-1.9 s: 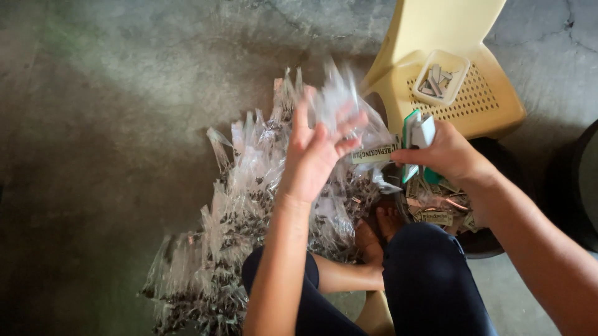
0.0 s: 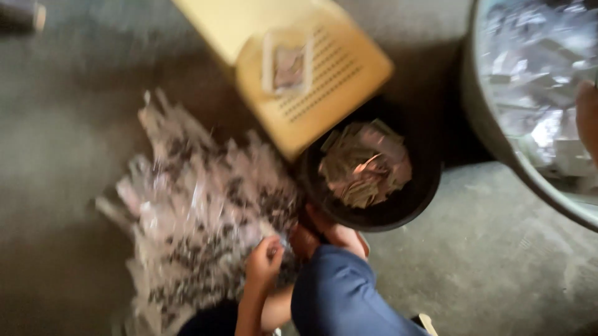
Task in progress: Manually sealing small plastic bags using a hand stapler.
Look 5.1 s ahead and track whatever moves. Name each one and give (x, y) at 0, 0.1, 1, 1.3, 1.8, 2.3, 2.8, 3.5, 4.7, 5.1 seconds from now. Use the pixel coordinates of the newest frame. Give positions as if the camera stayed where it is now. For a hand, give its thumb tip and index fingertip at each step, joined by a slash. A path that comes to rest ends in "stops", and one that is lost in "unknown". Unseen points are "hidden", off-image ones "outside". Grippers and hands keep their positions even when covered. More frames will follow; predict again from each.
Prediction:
green and white stapler: hidden hidden (350, 159) (321, 174) (297, 163) (274, 156) (176, 175) (226, 127) (251, 134) (201, 160)
printed paper label: hidden hidden hidden (310, 187) (277, 170) (249, 176) (116, 225) (140, 246) (235, 159) (182, 191)
small filled clear plastic bag: hidden hidden hidden hidden (243, 231) (191, 212) (144, 227) (170, 282) (233, 177) (200, 193)
small filled clear plastic bag: hidden hidden hidden hidden hidden hidden hidden hidden (147, 216) (135, 212)
left hand: (280, 252)/(277, 240) (285, 252)/(283, 239) (293, 200)/(292, 198) (297, 180)/(299, 174) (222, 189)/(213, 184) (179, 202)/(171, 199) (79, 291)/(1, 283) (157, 252)/(118, 252) (163, 217)/(163, 216) (131, 208)/(129, 210)

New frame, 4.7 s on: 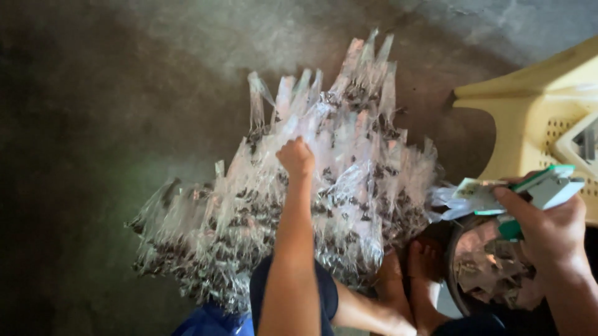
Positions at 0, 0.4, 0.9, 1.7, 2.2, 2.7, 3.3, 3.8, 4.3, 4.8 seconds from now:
green and white stapler: (537, 194) (527, 198) outside (589, 202) (540, 185) (566, 212) (553, 231) (519, 204) outside outside
printed paper label: (477, 191) (457, 197) hidden hidden (471, 171) hidden hidden hidden hidden hidden
small filled clear plastic bag: (450, 201) (473, 216) outside (503, 295) (460, 203) (470, 205) (466, 221) (443, 207) outside outside
small filled clear plastic bag: (293, 135) (380, 165) (577, 297) (503, 295) (454, 199) hidden hidden hidden hidden hidden
small filled clear plastic bag: hidden hidden hidden hidden hidden (277, 145) (287, 138) (371, 108) outside outside
left hand: (303, 148)/(303, 147) (381, 160)/(376, 159) outside (488, 270)/(501, 274) (435, 188)/(437, 171) (271, 157)/(268, 156) (287, 151)/(282, 148) (350, 142)/(344, 137) unknown
right hand: (504, 197)/(514, 187) (488, 205)/(514, 192) outside (577, 177)/(570, 189) (503, 187)/(516, 170) (524, 214)/(541, 202) (513, 233)/(530, 222) (473, 211)/(498, 194) outside outside

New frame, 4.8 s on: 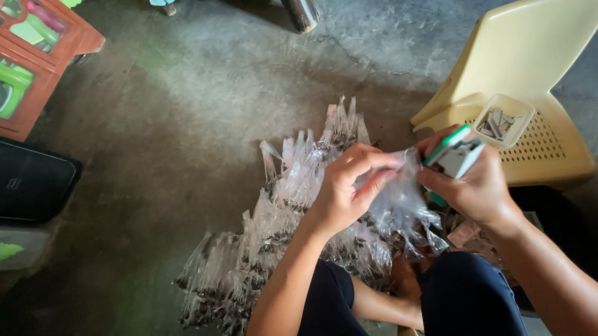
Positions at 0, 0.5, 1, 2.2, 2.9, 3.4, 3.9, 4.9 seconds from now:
green and white stapler: (453, 156) (449, 119) (427, 119) (503, 169) (542, 209) (571, 209) (570, 223) outside
printed paper label: hidden hidden hidden (421, 154) hidden hidden hidden (555, 220)
small filled clear plastic bag: (404, 201) (399, 195) (403, 199) (434, 191) (527, 202) (519, 204) (507, 201) (549, 246)
left hand: (396, 183)/(399, 164) (390, 169)/(391, 156) (403, 169)/(393, 156) (427, 166)/(410, 161) (495, 202)/(504, 173) (547, 221)/(533, 149) (519, 187)/(479, 128) (590, 232)/outside
right hand: (419, 173)/(427, 154) (447, 101)/(434, 111) (395, 104)/(415, 130) (476, 175)/(481, 160) (520, 211)/(540, 196) (530, 209)/(556, 200) (536, 215)/(548, 207) (581, 245)/(581, 221)

